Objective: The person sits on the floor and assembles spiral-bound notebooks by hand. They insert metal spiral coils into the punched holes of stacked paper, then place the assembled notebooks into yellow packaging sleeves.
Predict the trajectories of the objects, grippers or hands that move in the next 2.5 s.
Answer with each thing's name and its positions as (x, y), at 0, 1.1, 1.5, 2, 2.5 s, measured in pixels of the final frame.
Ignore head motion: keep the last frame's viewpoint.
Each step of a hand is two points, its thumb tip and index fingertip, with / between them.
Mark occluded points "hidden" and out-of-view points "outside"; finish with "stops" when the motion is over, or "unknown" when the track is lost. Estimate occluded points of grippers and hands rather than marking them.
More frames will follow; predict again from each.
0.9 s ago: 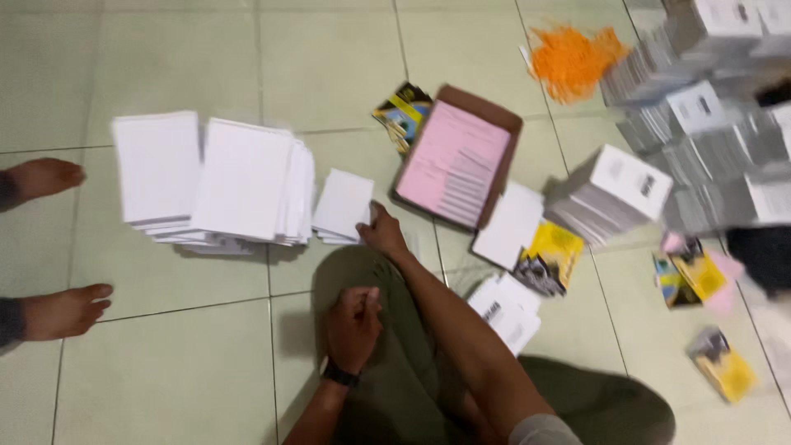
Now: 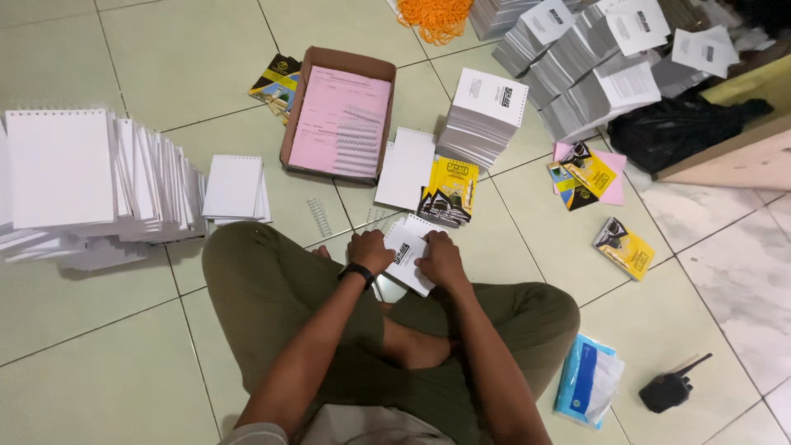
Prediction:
white punched paper stack with black logo: (412, 253) (424, 240) (429, 245) (412, 240) (276, 266)
left hand: (394, 255)/(381, 242) (408, 239)/(396, 225) (411, 247)/(409, 230) (399, 252)/(393, 232) (279, 268)/(271, 251)
right hand: (416, 262)/(425, 242) (433, 253)/(433, 247) (440, 256)/(440, 247) (406, 262)/(412, 251) (353, 228)/(363, 214)

